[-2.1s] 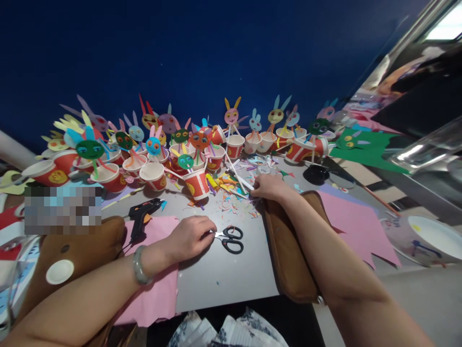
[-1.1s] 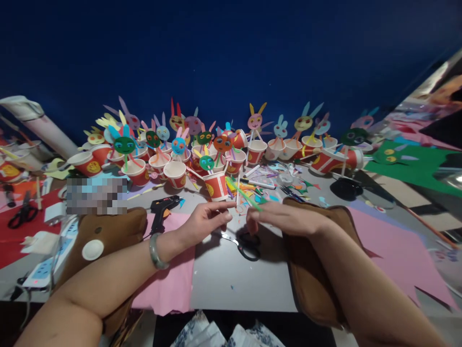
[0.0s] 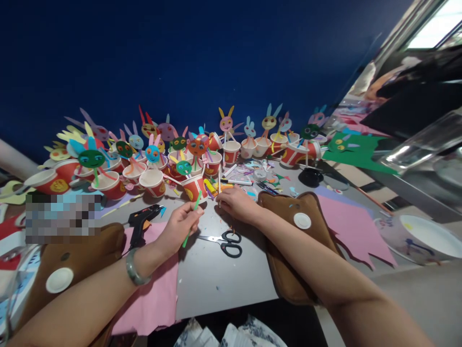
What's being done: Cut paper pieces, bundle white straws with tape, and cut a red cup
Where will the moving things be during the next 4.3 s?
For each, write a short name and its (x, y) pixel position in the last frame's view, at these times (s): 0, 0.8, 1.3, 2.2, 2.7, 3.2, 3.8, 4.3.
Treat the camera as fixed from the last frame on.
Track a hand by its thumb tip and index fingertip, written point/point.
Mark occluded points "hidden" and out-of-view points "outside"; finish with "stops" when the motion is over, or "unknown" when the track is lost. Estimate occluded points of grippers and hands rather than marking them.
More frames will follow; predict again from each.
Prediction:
green straw: (192, 220) (194, 205) (197, 203) (198, 206) stops
white straw: (219, 185) (200, 224) (189, 234) (191, 234) (195, 234) (197, 235) (199, 238) (200, 238)
left hand: (206, 207)/(200, 215) (205, 211)/(204, 215) (201, 207)/(202, 218) (204, 210)/(206, 220) (206, 212)/(207, 222) stops
right hand: (221, 202)/(217, 203) (198, 283)/(203, 279) (249, 200)/(253, 199) (267, 171)/(273, 166) (264, 163)/(268, 158) (265, 164)/(269, 159) (268, 167)/(271, 160) (289, 175)/(284, 167)

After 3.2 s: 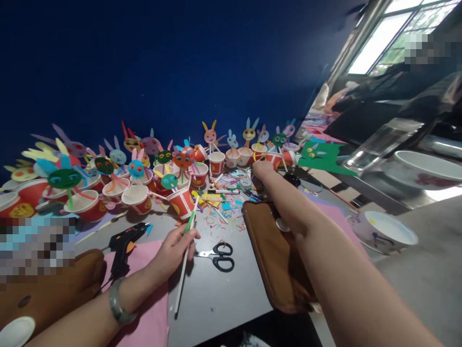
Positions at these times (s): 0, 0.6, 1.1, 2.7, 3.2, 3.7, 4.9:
black rounded pouch: (292, 179) hidden hidden hidden hidden outside (403, 190)
right hand: (249, 173)/(252, 168) (252, 175)/(254, 168) (271, 181)/(266, 174) unknown

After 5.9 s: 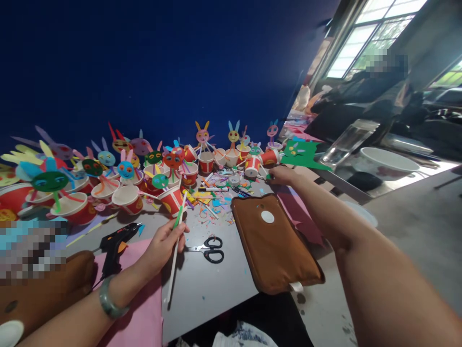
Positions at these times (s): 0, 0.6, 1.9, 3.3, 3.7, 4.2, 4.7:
green straw: (178, 221) (174, 219) (177, 220) (165, 212) (169, 218) (172, 221) (175, 222)
white straw: (176, 249) (174, 245) (178, 244) (170, 240) (174, 237) (177, 238) (179, 240)
white straw: hidden hidden (199, 172) (174, 253) (186, 256) (189, 239) (188, 230)
left hand: (187, 223)/(187, 233) (183, 222)/(184, 230) (188, 223)/(190, 231) (180, 216)/(180, 221) (184, 219)/(184, 227) (188, 222)/(186, 230) (190, 225)/(188, 229)
right hand: (267, 181)/(269, 178) (279, 131)/(278, 142) (188, 203)/(195, 202) (191, 209)/(184, 208) (190, 209)/(185, 206) (189, 203)/(194, 198) (191, 201)/(195, 196)

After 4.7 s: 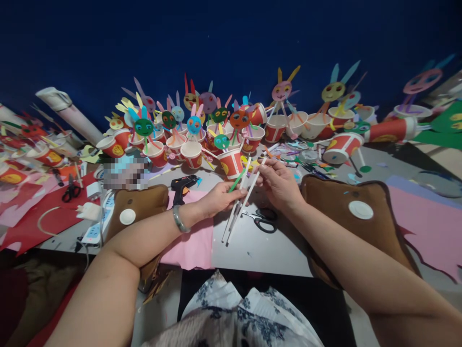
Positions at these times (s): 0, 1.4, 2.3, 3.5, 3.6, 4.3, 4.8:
green straw: (235, 183) (234, 185) (201, 155) (222, 169) (222, 170) (231, 174) (238, 183)
white straw: (237, 200) (275, 163) (244, 163) (227, 190) (227, 191) (228, 217) (233, 222)
white straw: (248, 195) (280, 163) (249, 163) (262, 146) (267, 145) (266, 210) (237, 224)
left hand: (251, 190)/(247, 194) (251, 195)/(243, 201) (217, 152)/(224, 163) (237, 171)/(239, 189) (236, 171)/(242, 186) (244, 183)/(247, 190) (250, 190)/(248, 195)
right hand: (259, 165)/(262, 163) (316, 135)/(317, 142) (279, 158)/(280, 162) (292, 158)/(296, 158) (296, 155)/(301, 156) (266, 170)/(272, 154) (242, 184)/(243, 172)

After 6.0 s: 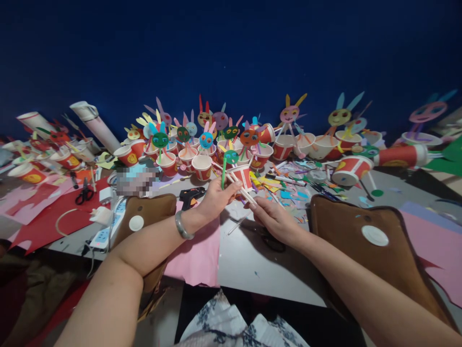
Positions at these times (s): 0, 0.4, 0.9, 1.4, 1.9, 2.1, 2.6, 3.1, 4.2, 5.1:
green straw: (224, 173) (223, 173) (242, 195) (241, 188) (247, 197) (247, 198) (250, 200) (251, 201) (235, 199) (242, 215)
white straw: (247, 196) (246, 188) (266, 204) (268, 171) (269, 185) (270, 184) (267, 182) (264, 185) (281, 179) (254, 197)
white straw: (251, 195) (250, 189) (272, 205) (274, 176) (272, 185) (274, 185) (272, 184) (270, 186) (289, 179) (258, 197)
left hand: (245, 180)/(236, 189) (240, 184)/(237, 185) (248, 207)/(247, 208) (263, 203)/(254, 215) (267, 214)/(260, 223) (267, 213)/(261, 225) (266, 214)/(261, 225) (267, 214)/(258, 225) (240, 192)/(255, 193) (253, 196)/(256, 195)
right hand: (249, 205)/(250, 213) (257, 198)/(252, 197) (266, 206)/(271, 209) (261, 197)/(264, 203) (259, 196)/(255, 200) (260, 196)/(258, 201) (258, 197)/(260, 206) (257, 198)/(260, 208) (272, 184)/(275, 193) (248, 210)/(258, 217)

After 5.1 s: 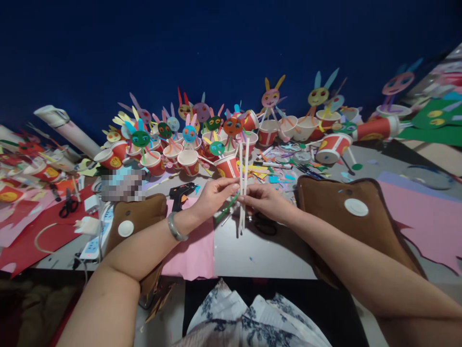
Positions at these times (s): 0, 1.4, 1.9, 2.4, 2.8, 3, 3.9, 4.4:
white straw: (241, 186) (234, 188) (227, 181) (223, 178) (223, 181) (222, 180) (233, 187) (225, 177)
white straw: (245, 185) (237, 187) (231, 180) (226, 177) (226, 181) (224, 179) (235, 186) (229, 175)
translucent pale straw: hidden hidden hidden hidden (237, 204) (239, 203) (251, 167) (254, 165)
left hand: (240, 186)/(243, 183) (242, 185)/(241, 189) (237, 178)/(236, 183) (231, 173)/(230, 176) (233, 174)/(230, 178) (230, 172)/(229, 175) (241, 184)/(234, 180) (234, 177)/(227, 175)
right hand: (236, 199)/(247, 205) (231, 210)/(240, 218) (233, 215)/(243, 221) (251, 192)/(247, 194) (248, 198)/(248, 201) (253, 194)/(252, 196) (250, 176)/(253, 182) (252, 176)/(255, 181)

